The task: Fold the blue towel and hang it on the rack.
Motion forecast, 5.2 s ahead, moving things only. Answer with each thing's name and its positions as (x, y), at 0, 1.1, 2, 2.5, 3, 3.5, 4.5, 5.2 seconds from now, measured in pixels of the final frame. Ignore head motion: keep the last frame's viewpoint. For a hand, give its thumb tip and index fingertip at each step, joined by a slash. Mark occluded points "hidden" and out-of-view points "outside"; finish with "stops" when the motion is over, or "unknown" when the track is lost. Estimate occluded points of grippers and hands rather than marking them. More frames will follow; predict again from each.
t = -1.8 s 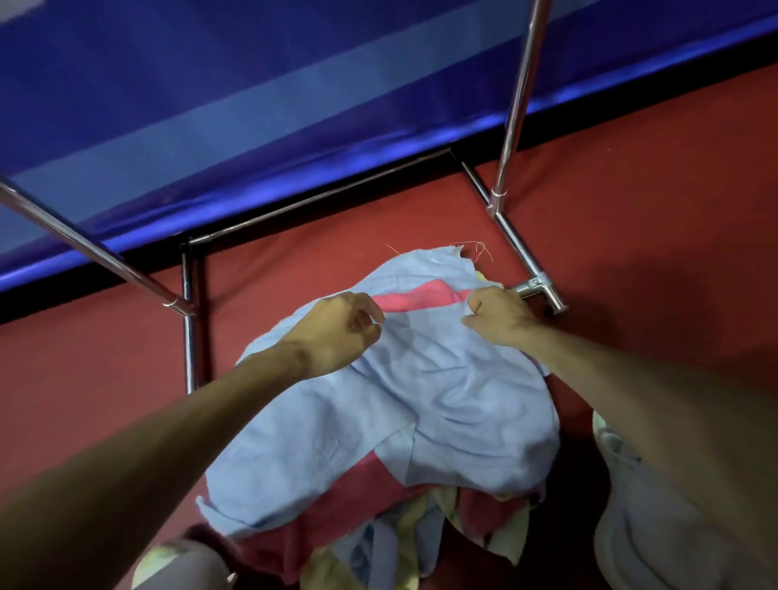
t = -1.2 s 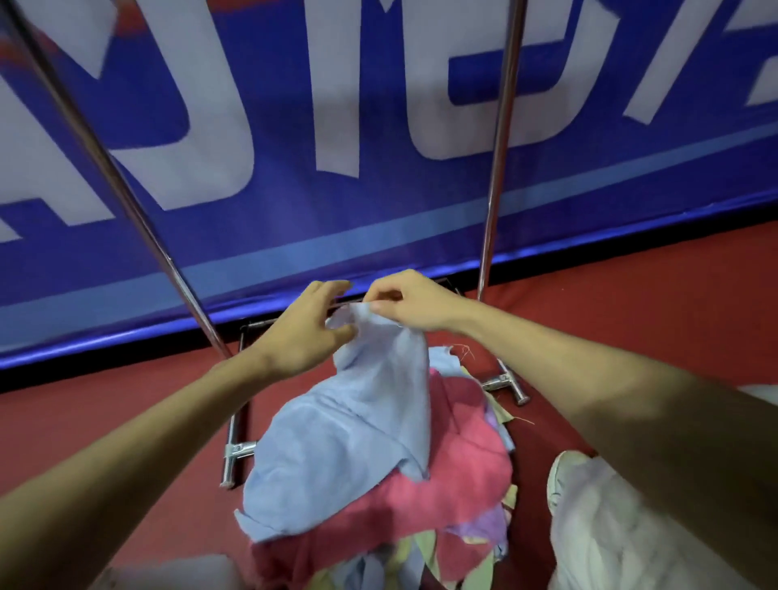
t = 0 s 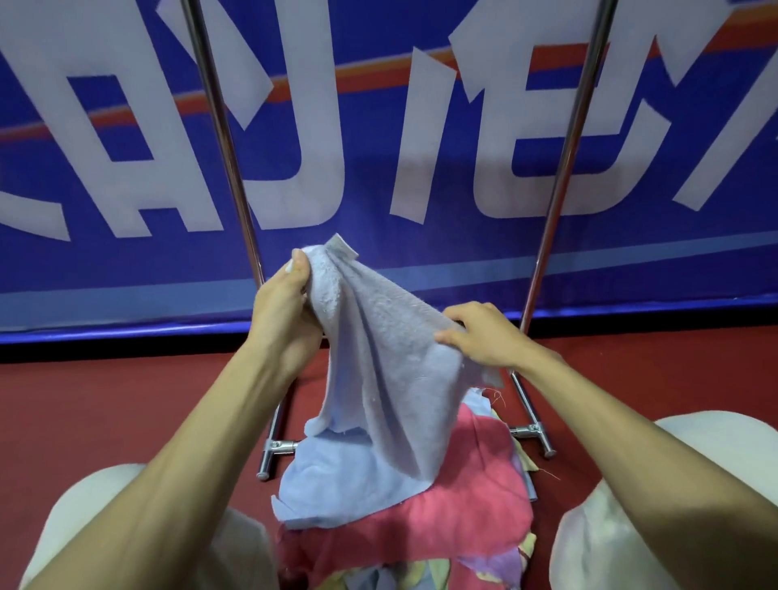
light blue towel: (377, 389) (375, 415) (390, 418) (375, 413) (350, 388) (357, 383) (364, 376) hidden
left hand: (302, 248)/(333, 255) (360, 302)/(358, 310) (403, 312)/(414, 323) (375, 302)/(390, 301) (317, 255)/(327, 258) (326, 257)/(336, 260) (314, 192)/(318, 202) outside
right hand: (437, 334)/(461, 339) (443, 336)/(431, 333) (408, 311)/(424, 317) (404, 330)/(418, 338) (419, 307)/(437, 324) (435, 301)/(436, 297) (464, 180)/(467, 173) outside

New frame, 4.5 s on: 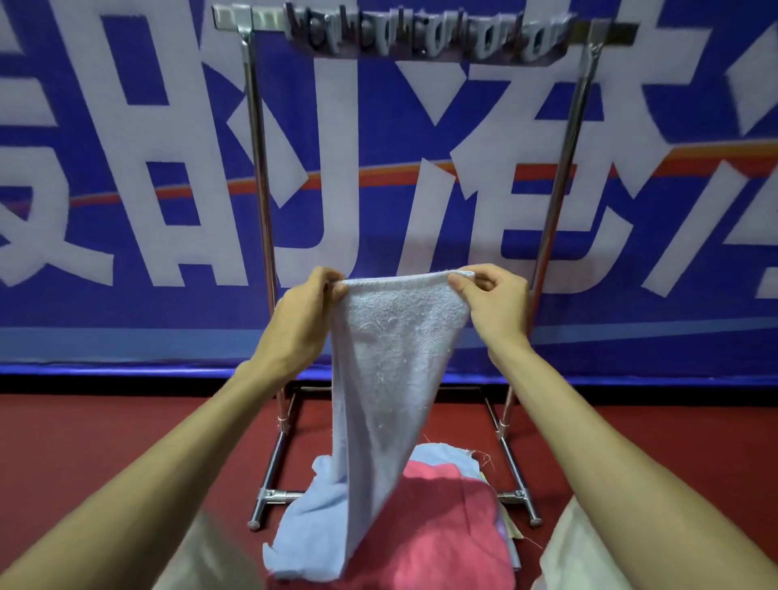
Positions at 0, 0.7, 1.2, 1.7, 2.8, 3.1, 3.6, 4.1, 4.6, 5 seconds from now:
light blue towel: (371, 420) (372, 311) (419, 349) (412, 428) (407, 445) (414, 451) (400, 475) (407, 478) stops
left hand: (341, 280)/(342, 286) (315, 63)/(343, 90) (349, 147)/(348, 150) (358, 290)/(363, 295) (360, 327)/(366, 331) (368, 335)/(376, 339) (385, 353)/(385, 353) (403, 365)/(405, 358) (406, 362)/(408, 360) (410, 362)/(409, 357)
right hand: (451, 276)/(453, 272) (487, 80)/(485, 78) (477, 157)/(480, 153) (453, 288)/(452, 287) (451, 326)/(449, 331) (453, 334)/(453, 342) (409, 361)/(405, 365) (408, 358)/(405, 366) (405, 355)/(408, 365) (406, 349)/(413, 360)

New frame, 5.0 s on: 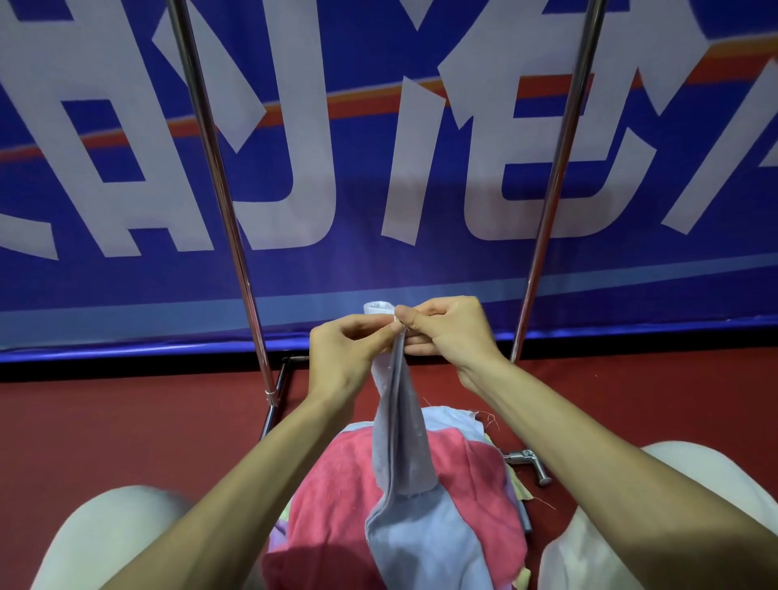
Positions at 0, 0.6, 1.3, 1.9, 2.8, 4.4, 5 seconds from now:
light blue towel: (406, 468) (404, 468) (404, 473) (420, 394) (440, 248) (426, 269) (421, 289)
left hand: (399, 325)/(397, 319) (380, 340)/(374, 303) (393, 312)/(404, 310) (389, 138)/(413, 147) outside outside unknown
right hand: (393, 310)/(402, 323) (402, 323)/(400, 323) (417, 318)/(415, 301) (438, 158)/(433, 137) outside outside/(416, 51) (439, 137)/(412, 165)

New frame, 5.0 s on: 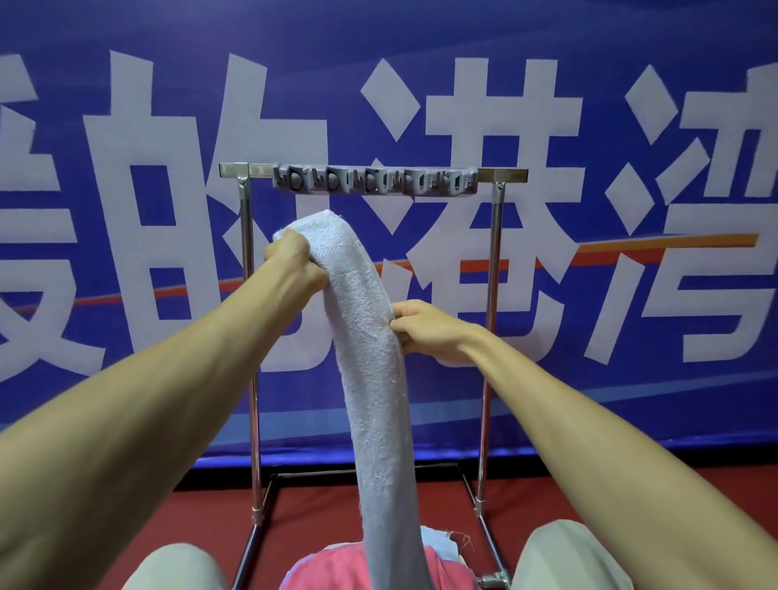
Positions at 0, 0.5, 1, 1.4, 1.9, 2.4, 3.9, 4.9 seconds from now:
light blue towel: (377, 408) (374, 417) (366, 410) (374, 380) (377, 388) (373, 373) (366, 390) (404, 382)
right hand: (385, 331)/(374, 341) (379, 312)/(366, 317) (367, 242)/(363, 240) (399, 221)/(393, 217) (393, 247)/(389, 234) (410, 249)/(411, 248) (405, 246)/(400, 248) (411, 223)/(403, 222)

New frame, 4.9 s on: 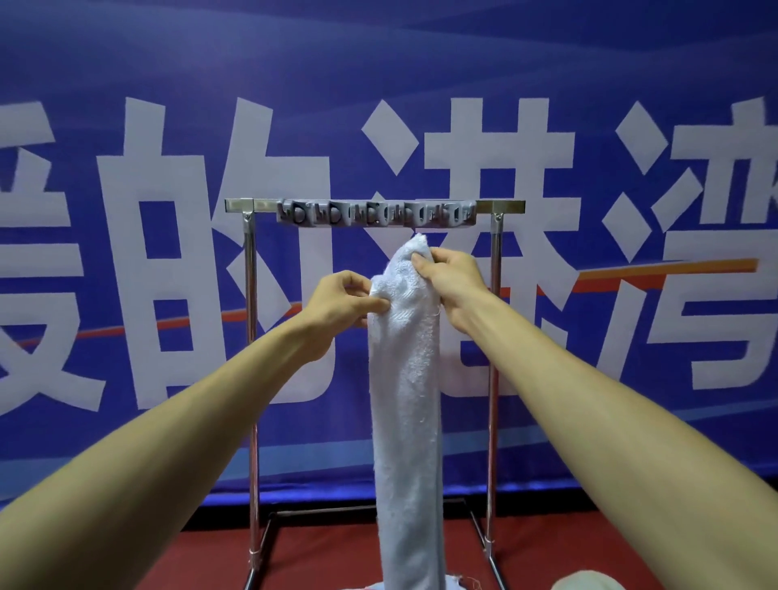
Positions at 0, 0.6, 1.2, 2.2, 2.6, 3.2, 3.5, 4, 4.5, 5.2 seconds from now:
light blue towel: (407, 420) (400, 403) (435, 399) (388, 451) (388, 449) (399, 440) (397, 440) (393, 436) (384, 450) (398, 462)
left hand: (390, 308)/(378, 292) (394, 288)/(393, 286) (364, 278)/(346, 263) (333, 269)/(330, 261) (327, 275)/(331, 259) (322, 271)/(333, 275) (345, 266)/(348, 275) (318, 263)/(324, 256) (309, 268)/(317, 264) (339, 309)/(343, 309)
right hand: (412, 259)/(404, 257) (396, 250)/(389, 247) (444, 241)/(440, 238) (431, 283)/(432, 283) (427, 282)/(439, 288) (426, 261)/(434, 260) (442, 254)/(438, 258) (441, 253)/(434, 254) (435, 266)/(430, 271) (440, 310)/(440, 317)

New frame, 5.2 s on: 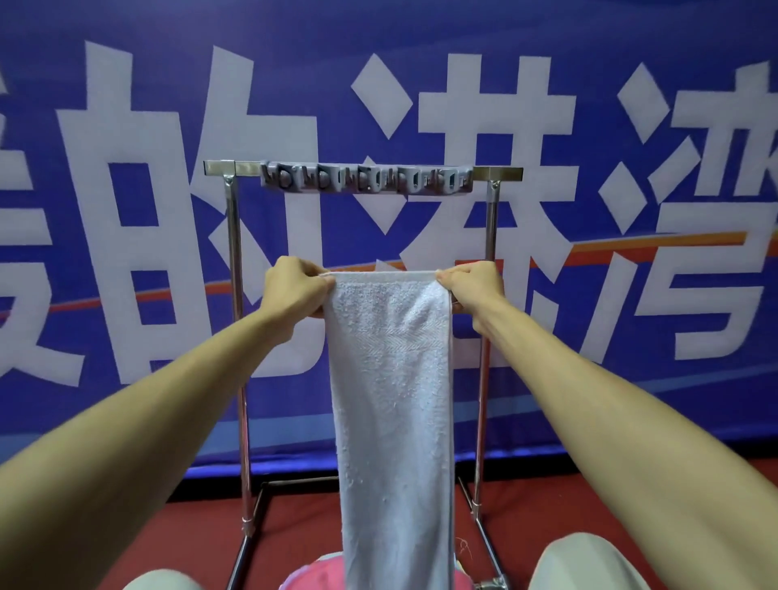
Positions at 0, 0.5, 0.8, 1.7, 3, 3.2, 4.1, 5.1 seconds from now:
light blue towel: (393, 432) (389, 433) (378, 430) (393, 414) (395, 401) (386, 401) (393, 436) (383, 393)
left hand: (331, 276)/(334, 277) (376, 258)/(376, 260) (382, 277)/(377, 274) (364, 275)/(350, 229) (367, 212)/(363, 220) (348, 232)/(336, 226) (342, 311)/(354, 313) (371, 331)/(378, 334)
right hand: (436, 279)/(436, 286) (402, 271)/(403, 278) (385, 276)/(388, 282) (396, 251)/(390, 252) (418, 240)/(400, 282) (397, 273)/(389, 301) (386, 286)/(377, 287) (389, 285)/(399, 237)

